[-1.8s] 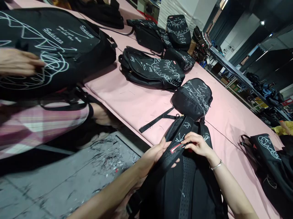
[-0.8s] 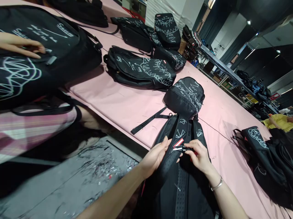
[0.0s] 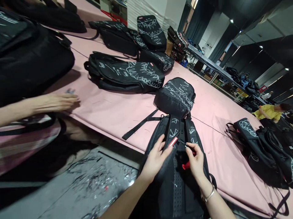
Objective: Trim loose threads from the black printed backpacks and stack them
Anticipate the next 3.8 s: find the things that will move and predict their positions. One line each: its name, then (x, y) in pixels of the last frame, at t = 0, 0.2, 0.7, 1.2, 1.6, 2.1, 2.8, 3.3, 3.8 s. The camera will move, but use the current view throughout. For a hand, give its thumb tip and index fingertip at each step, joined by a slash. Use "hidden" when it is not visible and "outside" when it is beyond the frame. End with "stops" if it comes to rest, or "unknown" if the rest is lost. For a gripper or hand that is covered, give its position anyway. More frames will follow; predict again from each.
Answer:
black backpack with white scribble print: (176, 173) (177, 175) (176, 176) (177, 175) (177, 177) (174, 173) (172, 170) (169, 172) (180, 169)
thread snips with red ribbon: (187, 147) (184, 148) (171, 148) (172, 147) (187, 148) (182, 145) (173, 135) (169, 135) (195, 179)
left hand: (170, 146)/(170, 138) (170, 151)/(169, 150) (162, 152)/(164, 147) (133, 143)/(133, 142) (142, 148)/(144, 140) (170, 134)/(167, 134) (164, 131)/(163, 131) unknown
right hand: (188, 147)/(187, 146) (183, 144)/(181, 148) (167, 148)/(170, 153) (167, 150)/(172, 156) (184, 146)/(181, 146) (183, 144)/(179, 144) (172, 136)/(173, 135) (168, 134)/(168, 134) (196, 180)/(196, 178)

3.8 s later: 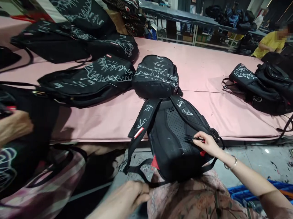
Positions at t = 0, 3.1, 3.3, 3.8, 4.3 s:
black backpack with white scribble print: (176, 139) (207, 95) (199, 98) (201, 94) (206, 96)
thread snips with red ribbon: (193, 140) hidden hidden (222, 90) (212, 101)
left hand: (153, 192)/(149, 199) (195, 79)/(193, 50) (195, 78)/(191, 56) (186, 80)/(182, 68) (194, 68)/(192, 72)

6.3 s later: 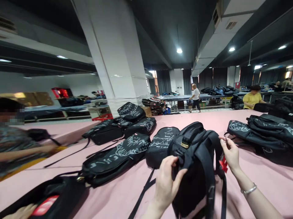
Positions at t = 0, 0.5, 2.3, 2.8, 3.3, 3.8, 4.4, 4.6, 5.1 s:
black backpack with white scribble print: (195, 170) (198, 175) (209, 179) (183, 199) (186, 207) (189, 211) (189, 214) (189, 215) (188, 217)
thread snips with red ribbon: (226, 142) (210, 160) (280, 185) outside (220, 166) (227, 175) (223, 182) (226, 180) (222, 182)
left hand: (182, 171)/(178, 160) (181, 172)/(185, 169) unknown
right hand: (222, 140)/(220, 138) (207, 164)/(205, 155) (281, 173)/(280, 176) (272, 206)/(270, 210) (215, 169)/(218, 173) (222, 178)/(229, 186) (219, 185)/(224, 194) (223, 184)/(223, 182) (222, 185)/(222, 182)

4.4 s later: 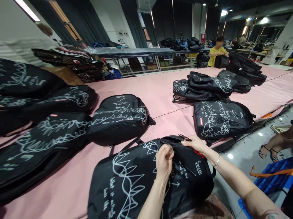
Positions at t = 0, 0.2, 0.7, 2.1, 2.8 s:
black backpack with white scribble print: (151, 179) (150, 182) (150, 184) (144, 194) (142, 196)
thread snips with red ribbon: (185, 138) (188, 137) (184, 140) (178, 143) (169, 146)
left hand: (170, 146)/(168, 155) (168, 147)/(169, 152) (168, 147)/(169, 152) (159, 154)/(159, 163) (159, 156)/(159, 164)
right hand: (182, 143)/(186, 147) (185, 141)/(185, 139) (184, 142)/(184, 140) (175, 148)/(175, 146) (170, 151)/(174, 146)

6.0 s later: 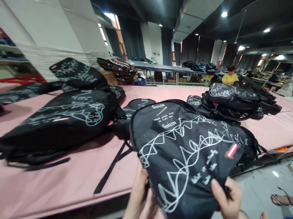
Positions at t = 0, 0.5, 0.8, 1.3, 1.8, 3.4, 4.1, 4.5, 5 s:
black backpack with white scribble print: (185, 152) (154, 186) (156, 185) (163, 183) (161, 177) (164, 168) (166, 169) (168, 169) (167, 171)
thread snips with red ribbon: (227, 192) (190, 158) (174, 149) (189, 147) (182, 145) (216, 192) (214, 202) (211, 198) (213, 199)
right hand: (219, 178)/(220, 185) (186, 156)/(186, 163) (170, 147)/(172, 149) (184, 147)/(182, 148) (184, 146)/(183, 145) (217, 193)/(211, 194) (209, 202)/(210, 203) (208, 200)/(209, 199) (210, 199)/(210, 200)

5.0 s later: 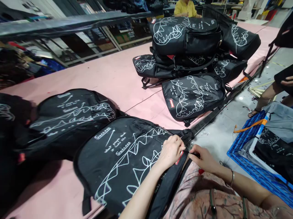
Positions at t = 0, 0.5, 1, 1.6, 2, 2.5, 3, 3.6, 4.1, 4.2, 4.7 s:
black backpack with white scribble print: (132, 167) (131, 169) (129, 172) (132, 172) (134, 170) (133, 170) (132, 174) stops
thread snips with red ribbon: (193, 154) (193, 165) (186, 168) (190, 144) (189, 146) (186, 147) (180, 157) (188, 141) (188, 142) (188, 141) (186, 144)
left hand: (184, 146)/(183, 149) (168, 168)/(175, 161) (170, 168)/(176, 166) (175, 186)/(172, 170) (173, 181)/(170, 168) (171, 182)/(170, 168) (171, 183)/(170, 169) (170, 159)/(174, 164) (171, 162)/(174, 164) stops
right hand: (190, 156)/(191, 156) (194, 170)/(190, 165) (185, 174)/(181, 169) (190, 145)/(188, 144) (190, 147)/(187, 146) (187, 148)/(184, 149) (182, 157)/(179, 161) (187, 145)/(187, 145) (187, 145)/(186, 146) (187, 144)/(187, 145) (183, 150)/(182, 150)

